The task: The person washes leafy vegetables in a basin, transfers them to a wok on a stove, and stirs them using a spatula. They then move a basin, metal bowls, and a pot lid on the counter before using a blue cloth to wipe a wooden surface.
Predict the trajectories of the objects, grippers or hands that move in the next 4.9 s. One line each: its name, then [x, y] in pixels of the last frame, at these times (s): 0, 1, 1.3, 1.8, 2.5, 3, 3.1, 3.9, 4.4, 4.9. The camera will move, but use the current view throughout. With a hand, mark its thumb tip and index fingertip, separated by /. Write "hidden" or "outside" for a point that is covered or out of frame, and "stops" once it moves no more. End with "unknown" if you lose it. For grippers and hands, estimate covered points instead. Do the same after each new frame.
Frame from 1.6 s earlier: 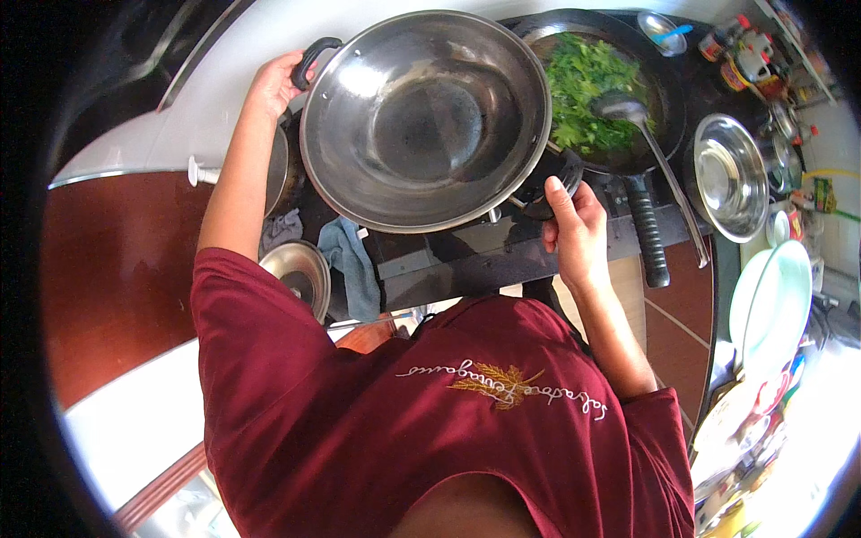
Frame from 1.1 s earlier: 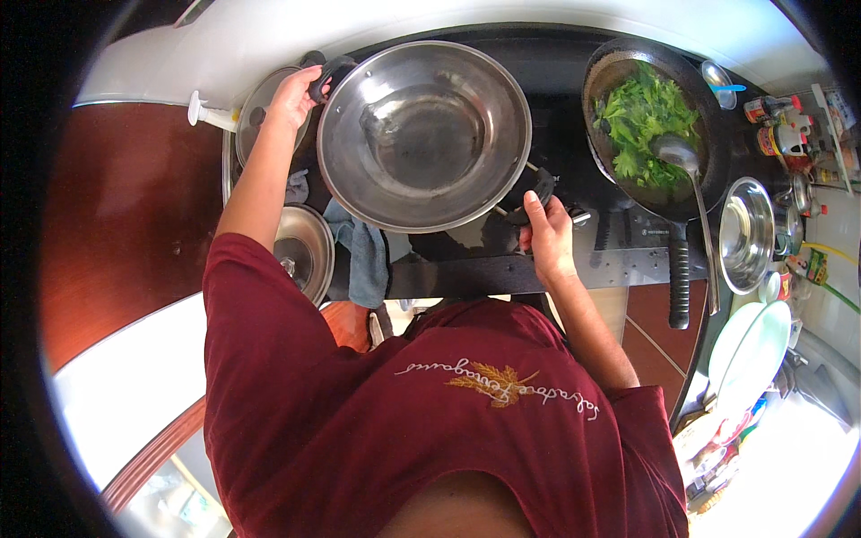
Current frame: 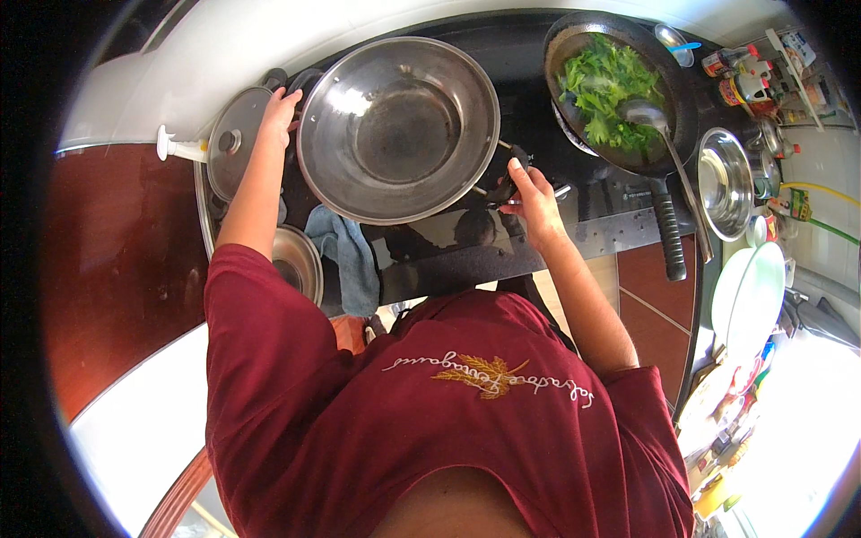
steel wok with two black handles: [398, 130] [393, 136] [386, 141] [386, 135] [443, 211] [676, 455] [692, 475] [765, 408] [803, 356] [805, 350]
left hand: [298, 90]/[285, 88] [331, 345]/[337, 333] [322, 331]/[322, 326] [306, 318]/[307, 313] [337, 325]/[338, 322] [509, 241]/[528, 231] [594, 290]/[605, 286] [665, 335]/[663, 338] [685, 323]/[684, 326] [692, 328]/[690, 331]
right hand: [512, 164]/[506, 177] [499, 160]/[491, 160] [513, 165]/[499, 151] [512, 164]/[501, 152] [559, 289]/[550, 272] [671, 467]/[679, 456] [676, 490]/[682, 483] [750, 460]/[750, 459] [802, 392]/[798, 396] [808, 380]/[807, 382]

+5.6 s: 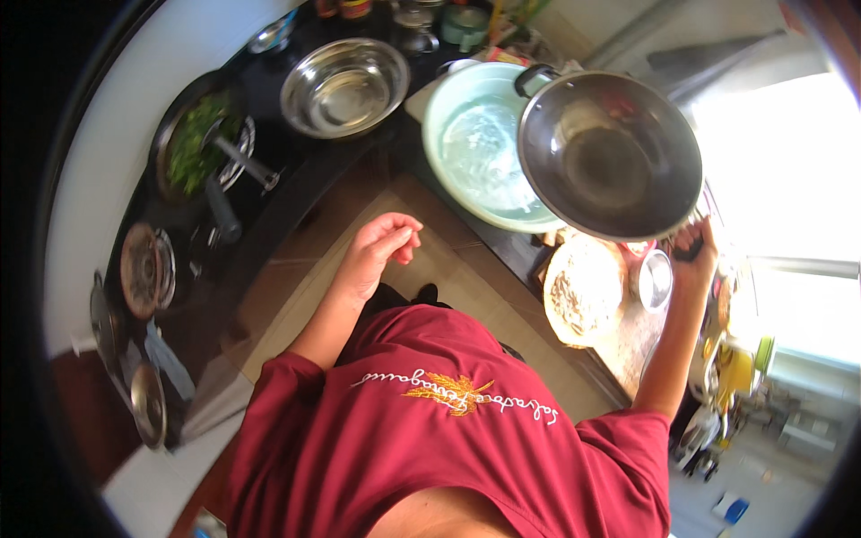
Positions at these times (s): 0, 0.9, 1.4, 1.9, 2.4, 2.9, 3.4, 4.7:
steel wok with two black handles: [609, 156] [115, 300] [112, 274] [132, 270] [141, 270] stops
domed steel wok lid: [148, 406] [148, 406] [148, 406] [148, 405] [84, 357] [122, 275] [123, 258] [123, 258]
pale green plastic basin: [491, 148] [491, 148] [491, 148] [491, 148] [491, 148] [491, 148] [491, 148] [519, 150]
left hand: [410, 230]/[420, 230] [198, 416]/[199, 416] [191, 405]/[195, 406] [178, 410]/[177, 407] [105, 395]/[106, 394] [107, 299]/[101, 303] [95, 305]/[88, 297] [445, 160]/[442, 166]
right hand: [709, 217]/[704, 234] [110, 225]/[123, 255] [114, 223]/[117, 241] [160, 239]/[162, 259] [197, 254]/[194, 267] [259, 273]/[251, 278] [283, 298]/[276, 304] [608, 255]/[592, 238]

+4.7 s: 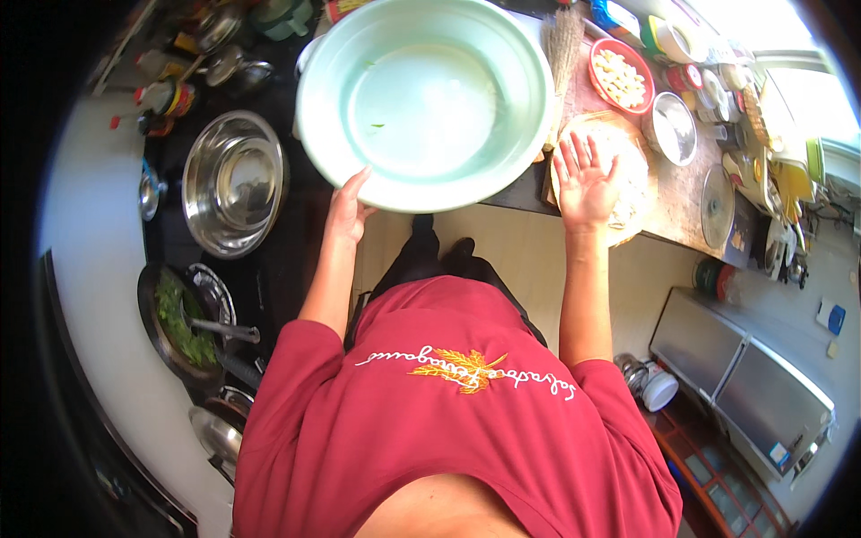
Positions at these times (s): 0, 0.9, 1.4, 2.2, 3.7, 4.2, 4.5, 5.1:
pale green plastic basin: [424, 102] [404, 98] [403, 97] [428, 99] [767, 344] [785, 315] [791, 279] [778, 236]
left hand: [364, 169]/[370, 165] [373, 185]/[378, 173] [375, 180]/[381, 170] [359, 190]/[357, 172] [753, 324]/[746, 319] [771, 304]/[768, 301] [778, 271]/[774, 269] [767, 240]/[763, 237]
right hand: [606, 148]/[577, 131] [438, 99]/[429, 90] [484, 131]/[457, 103] [508, 157]/[516, 149] [740, 380]/[739, 377] [770, 345]/[768, 344] [782, 304]/[781, 304] [772, 253]/[771, 251]

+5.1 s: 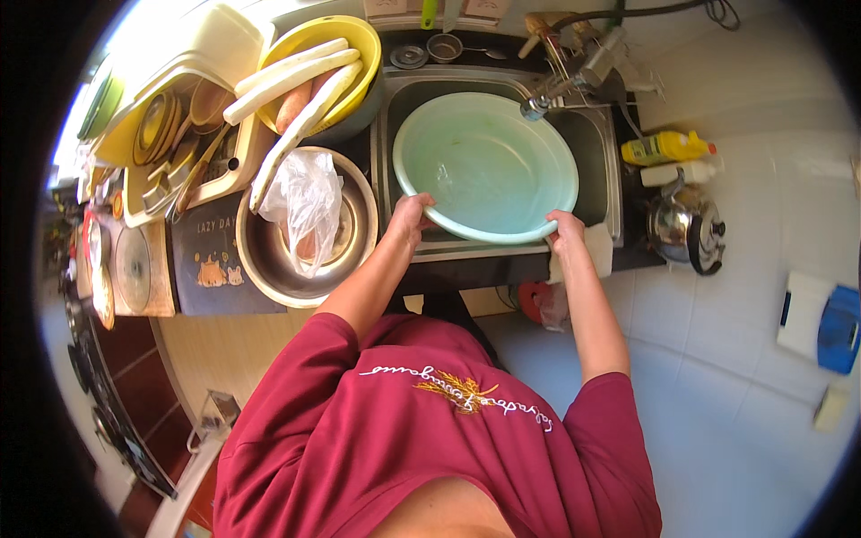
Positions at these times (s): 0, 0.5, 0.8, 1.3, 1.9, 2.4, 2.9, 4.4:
pale green plastic basin: [486, 168] [471, 165] [456, 187] stops
left hand: [431, 199]/[432, 196] [431, 204]/[420, 199] [432, 235]/[425, 220] [263, 390]/[266, 381] [259, 461]/[261, 457] [210, 445]/[212, 443] [113, 400]/[115, 397] [70, 319]/[73, 319]
right hand: [547, 213]/[550, 210] [529, 202]/[527, 195] [544, 189]/[549, 183] [231, 331]/[229, 323] [153, 418]/[157, 418] [124, 387]/[127, 387] [97, 364]/[99, 365] [75, 295]/[79, 298]

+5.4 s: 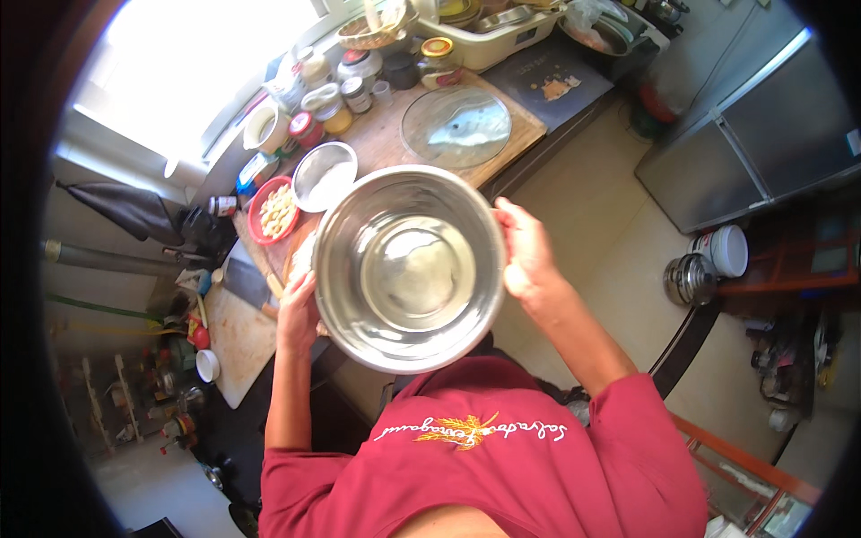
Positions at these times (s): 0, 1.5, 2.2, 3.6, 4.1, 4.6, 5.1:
large shiny steel bowl: [409, 268] [552, 83] [554, 67] stops
glass lid with black knob: [456, 126] [456, 126] [456, 126] [579, 64] [554, 72] [549, 69] [561, 59]
left hand: [315, 271]/[327, 262] [507, 84]/[513, 90] [446, 181]/[446, 187] [520, 146]/[526, 155] [495, 163]/[502, 169] [495, 164]/[501, 168] [511, 160]/[517, 164]
right hand: [506, 198]/[489, 208] [579, 64]/[572, 67] [554, 90]/[551, 96] [584, 53]/[584, 49] [555, 65]/[555, 56] [562, 61]/[561, 55] [562, 88]/[562, 87]

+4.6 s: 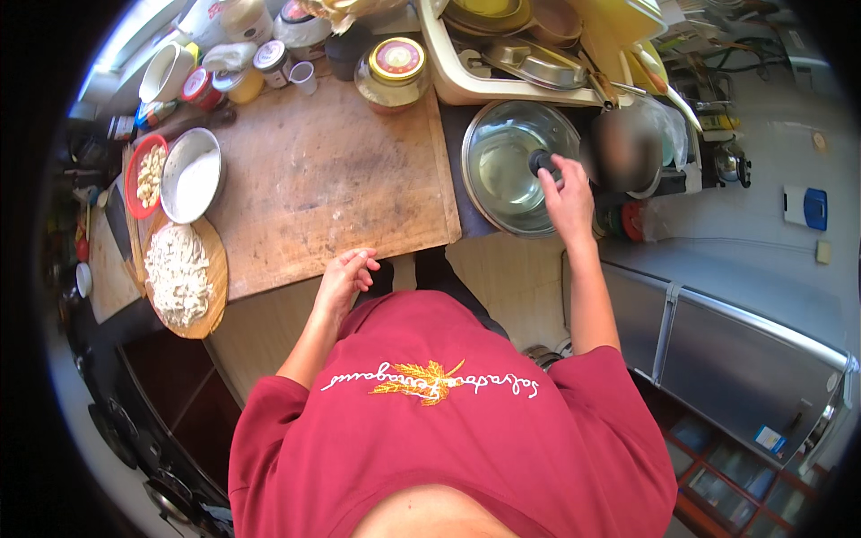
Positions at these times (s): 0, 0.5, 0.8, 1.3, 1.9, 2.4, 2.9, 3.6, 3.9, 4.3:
glass lid with black knob: [523, 167] [550, 163] stops
bright blue towel: hidden hidden hidden [638, 465] [638, 465] [638, 465] [649, 470] [648, 484] [647, 482] [654, 476]
left hand: [364, 253]/[373, 253] [387, 254]/[394, 256] [409, 274]/[413, 276] [557, 372]/[551, 372] [606, 408]/[600, 408] [635, 444]/[630, 444] [627, 481]/[624, 478] [644, 495]/[644, 496] [641, 490]/[642, 490] [647, 483]/[648, 481]
right hand: [544, 175]/[554, 163] [501, 226]/[503, 222] [539, 281]/[539, 277] [587, 442]/[586, 438] [598, 484]/[597, 481] [640, 479]/[638, 479] [639, 496]/[638, 494] [648, 506]/[651, 502] stops

